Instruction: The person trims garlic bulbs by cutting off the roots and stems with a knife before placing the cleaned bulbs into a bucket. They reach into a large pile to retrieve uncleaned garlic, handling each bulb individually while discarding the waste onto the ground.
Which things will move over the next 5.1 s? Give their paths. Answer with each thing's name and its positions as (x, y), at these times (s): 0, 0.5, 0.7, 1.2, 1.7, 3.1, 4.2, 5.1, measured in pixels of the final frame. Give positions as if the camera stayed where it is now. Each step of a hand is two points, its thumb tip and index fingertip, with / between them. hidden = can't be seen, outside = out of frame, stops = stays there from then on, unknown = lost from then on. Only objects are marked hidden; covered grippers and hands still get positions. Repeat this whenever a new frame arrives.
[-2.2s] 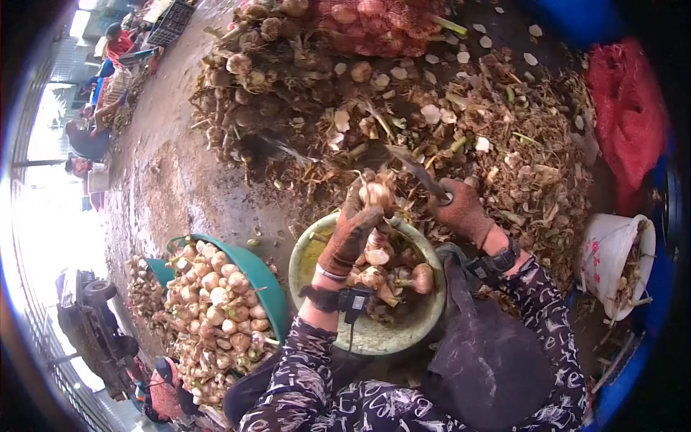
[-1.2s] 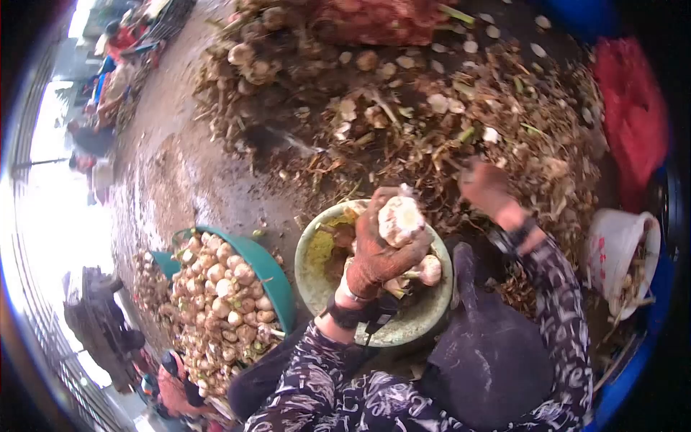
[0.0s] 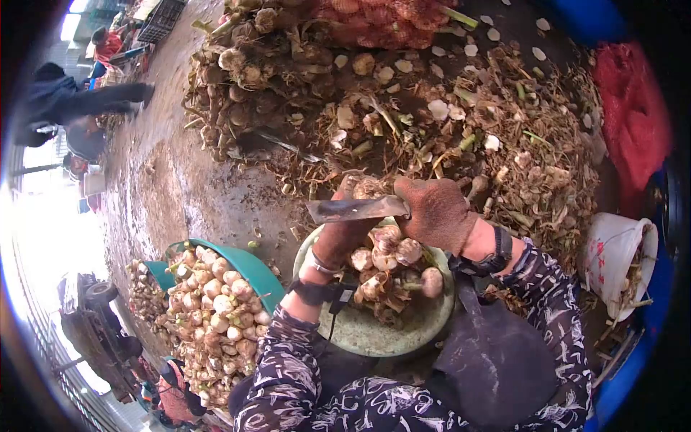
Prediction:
knife: (361, 208) (406, 218) (473, 197) (453, 142) (439, 187) (437, 167) (385, 215) (391, 205)
garlic bulb: (369, 189) (387, 201) (409, 260) (370, 192) (403, 243) stops
garlic bulb: hidden hidden hidden hidden hidden (373, 197) (380, 204) (379, 238)
garlic bulb: hidden hidden hidden hidden hidden (229, 197) (229, 197) (261, 182)
left hand: (377, 214)/(381, 194) (420, 227)/(414, 220) (445, 293)/(441, 250) (363, 184)/(378, 181) (289, 164)/(275, 163) (379, 205)/(382, 179) (389, 224)/(383, 211) (258, 178)/(254, 182)
right hand: (401, 212)/(407, 198) (423, 215)/(439, 201) (487, 176)/(490, 169) (460, 169)/(466, 172) (451, 214)/(456, 203) (448, 196)/(456, 191) (398, 206)/(414, 197) (455, 204)/(456, 188)

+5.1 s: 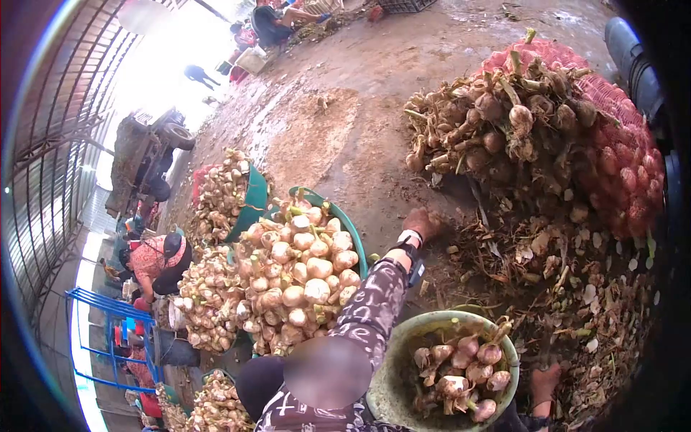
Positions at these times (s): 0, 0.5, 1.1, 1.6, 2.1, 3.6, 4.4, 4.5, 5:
knife: (539, 352) (548, 352) (520, 376) (523, 377) (570, 364) (548, 348) (548, 342) (546, 340) (566, 343)
garlic bulb: (434, 221) (533, 319) (526, 359) (524, 355) (526, 378) (509, 357) (489, 353) stops
garlic bulb: hidden hidden hidden hidden hidden hidden hidden (489, 197) (514, 298)
left hand: (436, 218)/(426, 214) (535, 344)/(538, 320) (518, 379)/(529, 375) (516, 379)/(526, 372) (534, 405)/(540, 373) (525, 387)/(533, 367) (484, 181)/(472, 161) (503, 207)/(492, 193) (541, 337)/(547, 302)
right hand: (537, 366)/(547, 356) (548, 361)/(556, 361) (534, 382)/(549, 379) (533, 391)/(547, 386) (566, 380)/(570, 382) (538, 373)/(547, 361) (537, 372)/(544, 362) (537, 367)/(545, 358) (558, 365)/(564, 359)

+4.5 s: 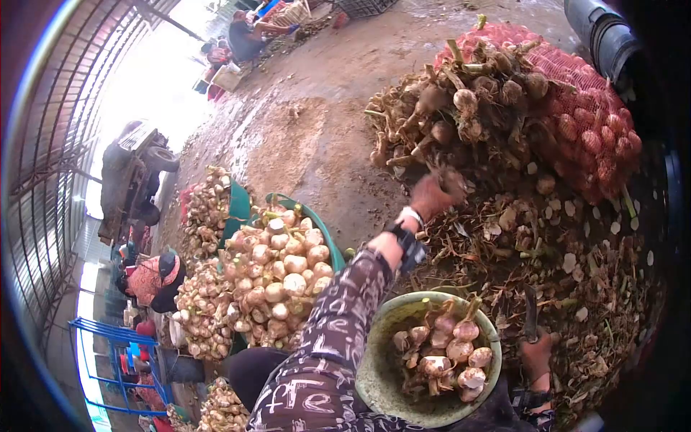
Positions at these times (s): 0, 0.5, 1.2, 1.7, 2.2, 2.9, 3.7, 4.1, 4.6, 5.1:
knife: (530, 313) (542, 312) (510, 336) (549, 319) (529, 324) (527, 322) (525, 317) (533, 342) (498, 352) (567, 325)
garlic bulb: (451, 181) (484, 273) (493, 306) (483, 305) (481, 301) (464, 330) hidden hidden hidden hidden
garlic bulb: hidden hidden hidden hidden hidden hidden (493, 303) (493, 312) (482, 313) (480, 361)
left hand: (459, 187)/(448, 176) (506, 306)/(511, 271) (516, 356)/(527, 338) (517, 343)/(516, 310) (498, 326)/(509, 320) (426, 189)/(412, 182) (506, 332)/(510, 310) (516, 340)/(519, 326) (484, 351)/(488, 347) (506, 379)/(514, 370)
right hand: (524, 341)/(533, 332) (537, 335)/(544, 329) (528, 335)/(538, 330) (545, 345)/(551, 345) (524, 341)/(532, 331) (522, 346)/(529, 342) (521, 347)/(529, 342) (530, 358)/(540, 354) (509, 366)/(530, 357) (560, 334)/(565, 332)

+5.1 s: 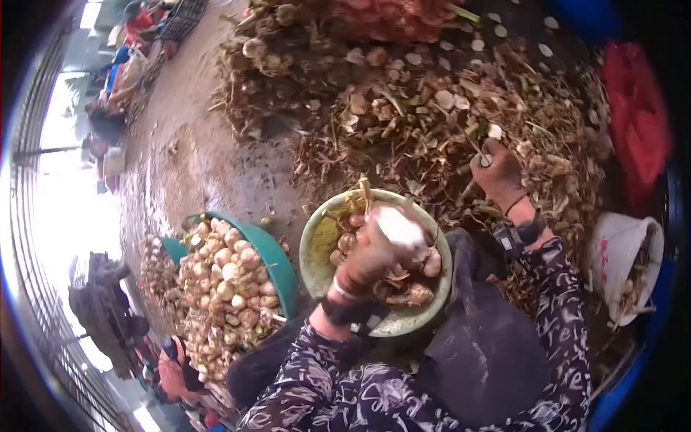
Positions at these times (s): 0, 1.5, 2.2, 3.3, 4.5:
knife: (476, 148) (542, 165) (554, 151) (501, 163) (519, 221)
garlic bulb: (397, 230) (411, 225) (411, 225) (411, 225) hidden
garlic bulb: (376, 56) hidden (441, 146) (404, 178) (357, 338)
clear plastic scrap: hidden hidden (431, 123) (382, 154) (296, 297)
left hand: (404, 226)/(415, 214) (383, 68)/(377, 61) (458, 165)/(454, 144) (427, 192)/(415, 167) (285, 289)/(289, 284)
right hand: (475, 160)/(482, 156) (528, 164)/(538, 156) (551, 185)/(558, 181) (497, 168)/(501, 168) (513, 260)/(521, 246)

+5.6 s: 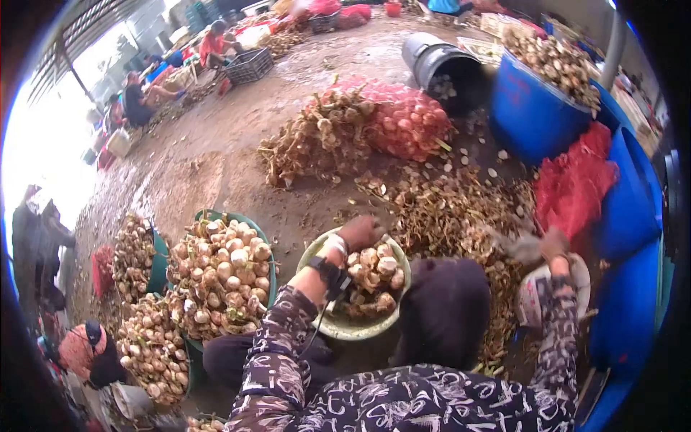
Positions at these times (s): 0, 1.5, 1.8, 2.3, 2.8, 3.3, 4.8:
knife: hidden (373, 208) (370, 221) (418, 204) (415, 178) (403, 219) (412, 210)
garlic bulb: hidden (370, 211) (367, 221) (369, 219) (355, 222) (366, 236) (366, 236)
garlic bulb: hidden hidden (336, 197) (336, 197) (336, 197) (336, 197) (363, 200)
left hand: (384, 234)/(384, 223) (378, 221)/(378, 211) (377, 232)/(378, 224) (386, 219)/(376, 208) (369, 216)/(364, 213) (340, 203)/(325, 202) (374, 198)/(367, 193)
right hand: (536, 239)/(548, 236) (390, 214)/(396, 210) (387, 225)/(394, 218) (424, 218)/(429, 219) (404, 193)/(409, 200) (408, 233)/(412, 234) (416, 224)/(421, 226)

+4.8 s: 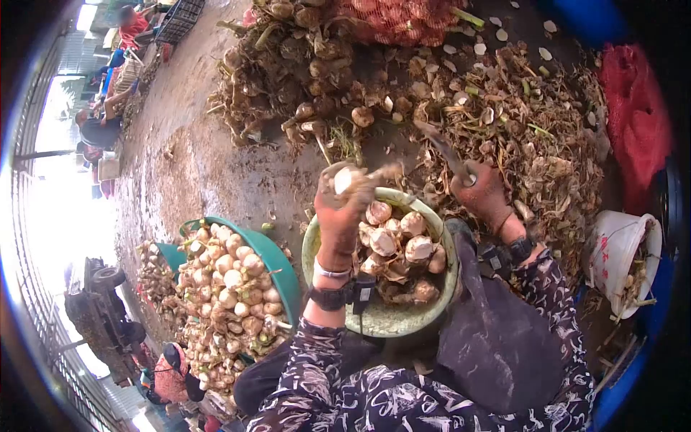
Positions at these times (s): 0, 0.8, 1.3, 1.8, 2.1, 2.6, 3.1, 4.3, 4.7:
knife: (445, 151) (450, 166) (446, 158) (430, 130) (399, 158) (498, 124) (417, 122) (378, 179) hidden
garlic bulb: (349, 181) (378, 212) (378, 212) (378, 212) hidden hidden hidden hidden hidden
garlic bulb: (363, 116) (363, 116) (363, 116) (380, 121) (396, 142) (392, 162) (378, 155) hidden hidden
garlic bulb: hidden hidden hidden hidden hidden hidden hidden (378, 163) (402, 222)
left hand: (368, 179)/(353, 165) (326, 201)/(314, 201) (341, 135)/(324, 127) (396, 134)/(385, 112) (413, 173)/(412, 162) (420, 178)/(399, 148) (376, 148)/(386, 147) (388, 194)/(396, 178) (422, 237)/(415, 200)
right hand: (457, 177)/(465, 178) (459, 188)/(465, 183) (453, 185)/(459, 182) (449, 156)/(458, 155) (434, 166)/(446, 157) (503, 143)/(507, 146) (441, 152)/(445, 141) (416, 186)/(422, 169) (470, 157)/(470, 156)

